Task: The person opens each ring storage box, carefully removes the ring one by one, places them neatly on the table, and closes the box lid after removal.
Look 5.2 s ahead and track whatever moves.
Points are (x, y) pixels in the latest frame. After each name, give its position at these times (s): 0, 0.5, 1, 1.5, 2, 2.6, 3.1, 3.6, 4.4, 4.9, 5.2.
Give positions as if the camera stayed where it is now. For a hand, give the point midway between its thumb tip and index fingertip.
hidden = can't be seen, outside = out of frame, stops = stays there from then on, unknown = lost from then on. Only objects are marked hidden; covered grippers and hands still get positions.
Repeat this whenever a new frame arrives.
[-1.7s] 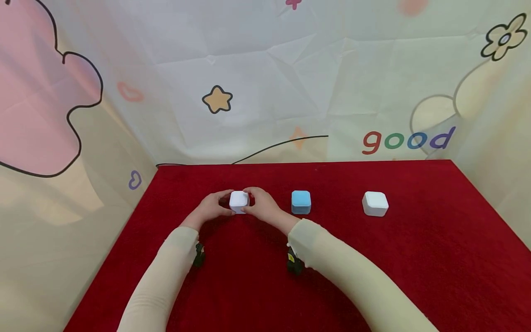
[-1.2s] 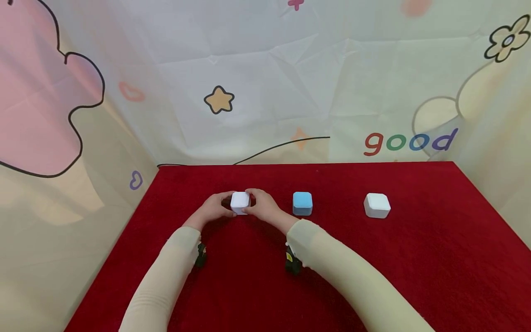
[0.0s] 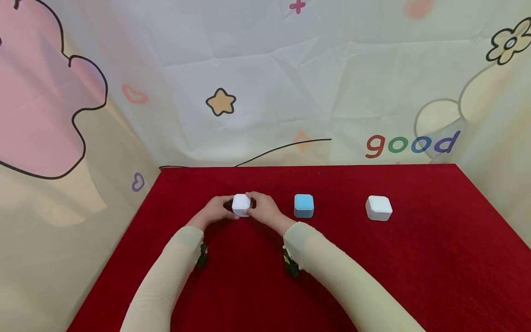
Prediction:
right hand: (250, 200) (249, 200) (249, 198) (250, 196) (250, 194) (250, 192) (251, 190) (251, 189) stops

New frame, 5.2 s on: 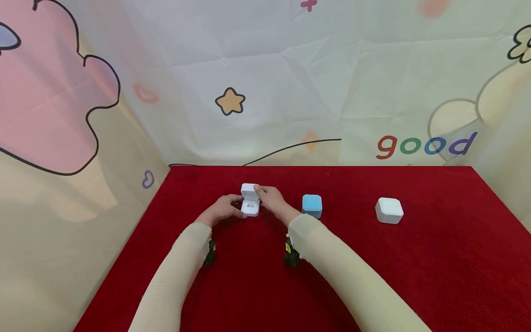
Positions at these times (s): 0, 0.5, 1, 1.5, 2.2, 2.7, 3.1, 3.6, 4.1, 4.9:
right hand: (260, 186) (261, 186) (264, 188) (261, 195) (257, 202) stops

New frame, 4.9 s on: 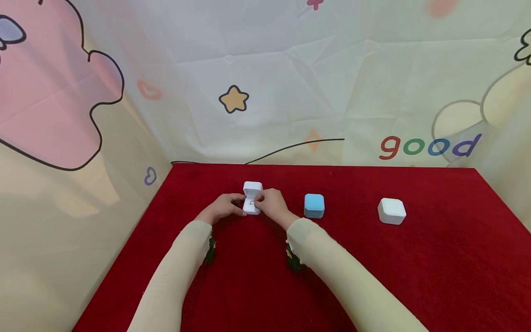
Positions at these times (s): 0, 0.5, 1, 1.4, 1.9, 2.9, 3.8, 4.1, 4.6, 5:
silver ring: (252, 203) (252, 202) (253, 202) (253, 202) (254, 201) (256, 199) (251, 196) (247, 198) (243, 203) (240, 208)
right hand: (259, 201) (259, 200) (259, 200) (259, 199) (260, 199) (263, 196) (259, 194) (255, 195) (251, 200) (249, 205)

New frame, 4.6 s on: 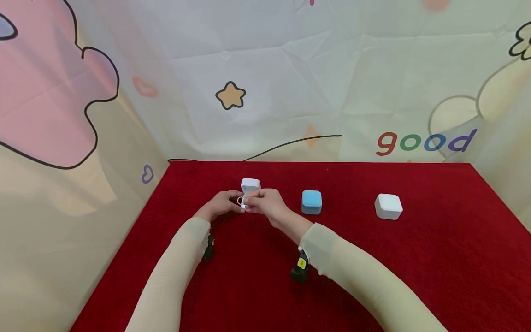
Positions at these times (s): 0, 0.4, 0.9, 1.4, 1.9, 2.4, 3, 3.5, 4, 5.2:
silver ring: (241, 200) (238, 205) (237, 212) (236, 216) (235, 220) (234, 226) (232, 232) (232, 235) (232, 238) (233, 244)
right hand: (249, 198) (247, 203) (245, 209) (245, 212) (243, 217) (243, 223) (242, 227) (240, 230) (240, 232) (241, 238)

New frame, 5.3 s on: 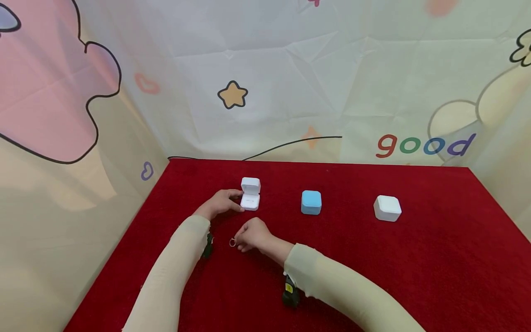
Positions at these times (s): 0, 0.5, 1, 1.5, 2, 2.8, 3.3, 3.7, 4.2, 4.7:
right hand: (240, 237) (240, 238) (241, 237) (241, 236) (241, 232) (250, 208) (262, 185) (267, 176) (264, 176) (261, 179)

